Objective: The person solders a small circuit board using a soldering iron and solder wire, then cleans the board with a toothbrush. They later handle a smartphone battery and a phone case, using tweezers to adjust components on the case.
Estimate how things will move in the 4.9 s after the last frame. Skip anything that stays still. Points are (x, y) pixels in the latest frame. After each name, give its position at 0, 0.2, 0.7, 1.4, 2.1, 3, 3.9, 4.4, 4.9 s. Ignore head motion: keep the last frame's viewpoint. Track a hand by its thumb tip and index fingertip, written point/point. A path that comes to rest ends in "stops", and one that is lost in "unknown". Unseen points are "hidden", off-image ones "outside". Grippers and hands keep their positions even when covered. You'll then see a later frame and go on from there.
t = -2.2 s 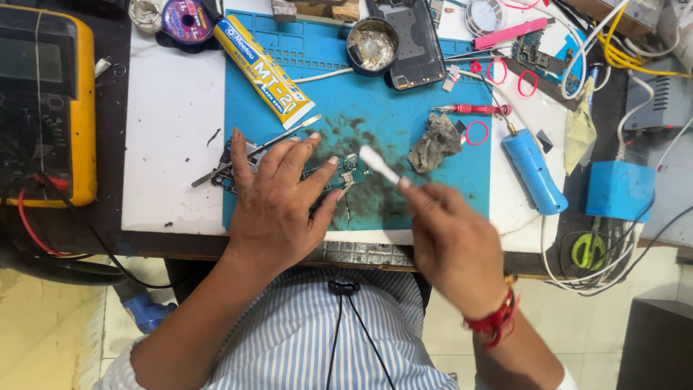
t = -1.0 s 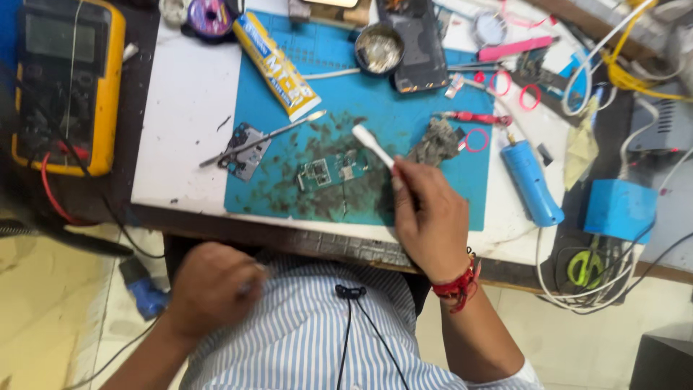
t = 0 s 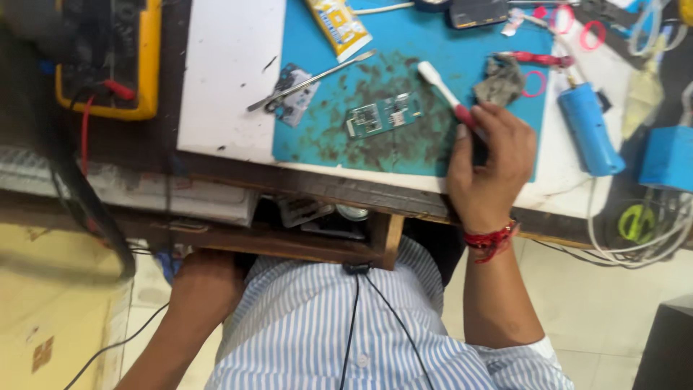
wooden desk drawer: (200, 233) (198, 232) (209, 219) stops
brown leather wallet: hidden hidden hidden (303, 197) (347, 145) (391, 192) (388, 214) (380, 215) (377, 221)
left hand: (231, 274)/(227, 255) (238, 282)/(233, 261) (292, 214)/(288, 214) (272, 209)/(274, 203) (314, 122)/(316, 83) (372, 172)/(385, 137) (380, 224)/(400, 184) (358, 185)/(382, 178) (375, 205)/(389, 178)
right hand: (465, 129)/(475, 111) (464, 126)/(475, 111) (455, 126)/(467, 113) (469, 119)/(482, 104) (366, 188)/(389, 145) (440, 235)/(418, 175) (421, 176)/(448, 121) (413, 200)/(437, 159) (437, 207)/(429, 185)

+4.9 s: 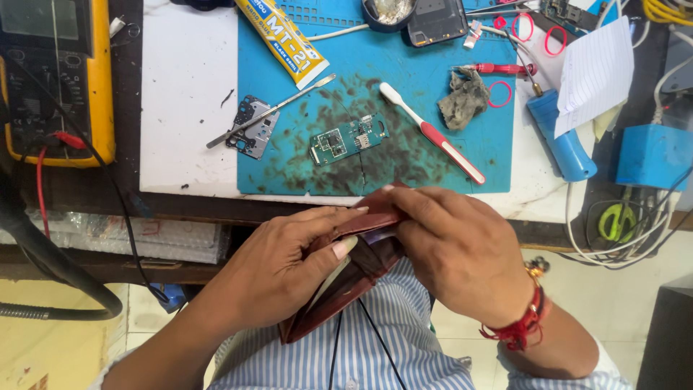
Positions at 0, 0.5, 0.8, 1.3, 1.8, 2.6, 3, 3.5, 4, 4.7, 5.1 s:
red and white toothbrush: (432, 133) (432, 133) (432, 133) (432, 133) (432, 133) (432, 133) (432, 133) (432, 133) (432, 133) (432, 133) (421, 123)
brown leather wallet: (346, 262) (341, 262) (345, 259) (337, 261) (332, 264) (287, 281) (283, 286) (204, 274) (353, 271) (289, 249) (288, 253)
left hand: (342, 249)/(359, 213) (343, 245)/(355, 206) (351, 236)/(352, 208) (347, 234)/(361, 226) (343, 241)/(366, 215) (304, 263)/(282, 252) (290, 320)/(274, 235) (187, 312)/(211, 231) (370, 295)/(376, 226) (285, 271)/(295, 251) (291, 275)/(282, 249)
right hand: (407, 242)/(397, 222) (401, 230)/(401, 215) (383, 232)/(396, 211) (382, 232)/(389, 212) (395, 222)/(385, 204) (666, 89)/(634, 118) (681, 101)/(644, 119) outside/(678, 115) (690, 148)/(670, 140) (408, 156)/(423, 124) (405, 149)/(418, 119)

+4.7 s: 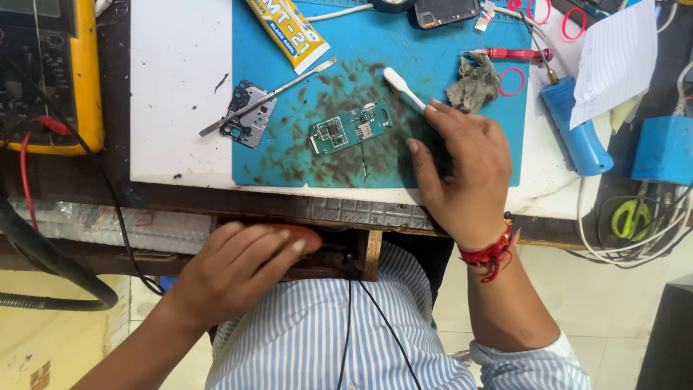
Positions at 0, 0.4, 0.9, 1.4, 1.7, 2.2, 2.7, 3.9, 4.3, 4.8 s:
red and white toothbrush: (430, 113) (426, 107) (428, 103) (429, 122) (428, 125) (424, 130) (430, 131) (425, 121) stops
small green circuit board: (350, 128) (350, 128) (350, 128) (350, 128) (350, 128) (350, 128) (350, 128) (364, 115) (375, 112) (368, 114)
wooden desk drawer: (173, 262) (173, 262) (173, 262) (195, 254) (207, 250) (212, 268) (212, 263) hidden hidden hidden
brown leather wallet: (290, 239) (290, 243) hidden hidden hidden hidden (282, 257) hidden hidden hidden
left hand: (286, 263)/(296, 242) (292, 266)/(283, 240) (287, 243)/(269, 217) (301, 283)/(304, 273) (245, 252)/(222, 220) (233, 276)/(220, 250) (233, 255)/(217, 246) (362, 155)/(351, 94) (358, 148)/(355, 104) (357, 145)/(350, 105)
right hand: (414, 146)/(430, 112) (410, 138)/(425, 106) (428, 128)/(427, 105) (431, 135)/(432, 115) (428, 136)/(432, 115) (436, 141)/(431, 123) (438, 141)/(433, 127) (422, 138)/(411, 110) (419, 142)/(404, 114) (415, 129)/(403, 106)

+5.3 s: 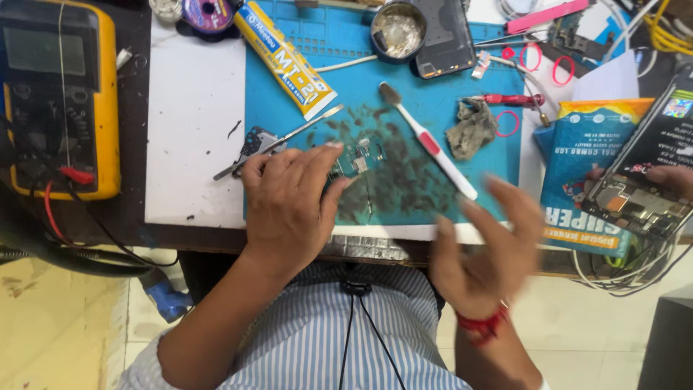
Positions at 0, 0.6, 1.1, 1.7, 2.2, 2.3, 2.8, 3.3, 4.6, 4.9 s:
small green circuit board: (352, 159) (312, 137) (296, 135) (282, 122) (277, 124) stops
metal spatula pry tool: (278, 142) (253, 120) (250, 118) (234, 106) (229, 107) stops
grey and black phone cover plate: (258, 146) (239, 134) (239, 135) hidden hidden hidden (246, 160) stops
opened smartphone frame: (652, 157) (652, 157) (552, 149) (517, 167) (520, 167) (527, 172) hidden (343, 304) (364, 295) (373, 290)
black phone battery: (666, 132) (666, 132) (553, 141) (522, 157) (528, 158) (535, 162) (380, 331) (348, 278) (361, 269) (359, 274)
left hand: (345, 180)/(335, 145) (306, 161)/(293, 132) (297, 157)/(284, 132) (291, 154)/(271, 125) (310, 161)/(287, 132) (323, 169)/(303, 140) (397, 282)/(427, 257) (363, 271)/(388, 248) (363, 277)/(386, 261) (336, 245)/(378, 261)
right hand: (450, 213)/(476, 197) (518, 213)/(566, 183) (533, 203)/(566, 175) (524, 198)/(575, 172) (537, 164)/(590, 144) (561, 158)/(598, 142) (429, 253)/(428, 223) (395, 236)/(401, 225) (382, 246)/(392, 234) (387, 248)/(391, 242)

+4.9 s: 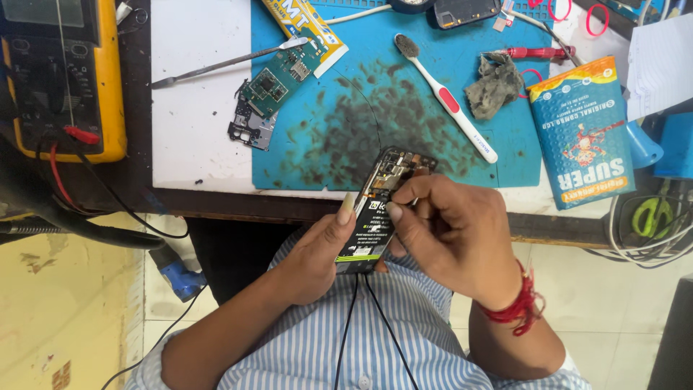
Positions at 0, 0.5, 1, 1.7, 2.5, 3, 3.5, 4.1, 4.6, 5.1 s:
opened smartphone frame: (381, 209) (360, 183) (366, 189) (323, 192) (261, 16) (157, 86) (347, 169) (345, 190) (318, 172) (333, 178)
black phone battery: (368, 230) (384, 224) (476, 90) (479, 82) stops
blue and orange SUPER LCD box: (581, 132) (581, 132) (581, 132) (577, 125) (450, 77) outside (301, 10) stops
replacement phone screen with printed film: hidden hidden hidden hidden (433, 187) (496, 142) (435, 188) (450, 204) (434, 212) (418, 206)
left hand: (345, 209)/(389, 229) (318, 176)/(380, 169) (360, 212)/(356, 170) (310, 220)/(365, 168) (390, 172)/(390, 18) (210, 56)/(143, 13) (361, 164)/(380, 152) (355, 188)/(381, 168) (265, 183)/(353, 132) (316, 237)/(356, 154)
right hand: (399, 210)/(403, 203) (415, 226)/(441, 212) (454, 133)/(491, 111) (583, 145)/(614, 141) (462, 167)/(441, 150) (541, 172)/(544, 144) (472, 238)/(469, 214) (445, 253)/(475, 149) (420, 273)/(459, 169) (403, 272)/(439, 171)

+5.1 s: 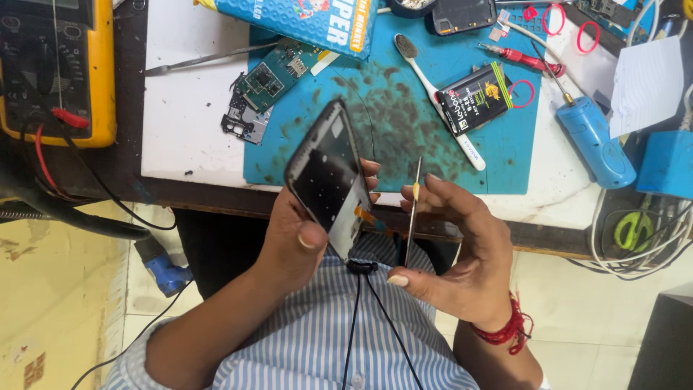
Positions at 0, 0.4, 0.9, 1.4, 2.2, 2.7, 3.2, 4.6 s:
opened smartphone frame: (328, 181) (345, 189) (328, 192) (345, 196) (349, 195) (367, 206) (368, 206) (291, 188)
replacement phone screen with printed film: (412, 213) (423, 202) (352, 179) (356, 187) (360, 190) (390, 212) (399, 195) (310, 158)
left hand: (306, 240)/(352, 158) (341, 256)/(364, 164) (307, 186)/(373, 165) (308, 172)/(369, 167) (357, 195)/(388, 183) (342, 194)/(413, 211) (350, 196)/(420, 202) (362, 204)/(327, 132)
right hand: (393, 279)/(434, 180) (397, 266)/(436, 176) (361, 214)/(369, 175) (346, 224)/(357, 173) (387, 192)/(414, 143) (415, 142)/(410, 132) (435, 118)/(437, 118) (352, 241)/(377, 247)

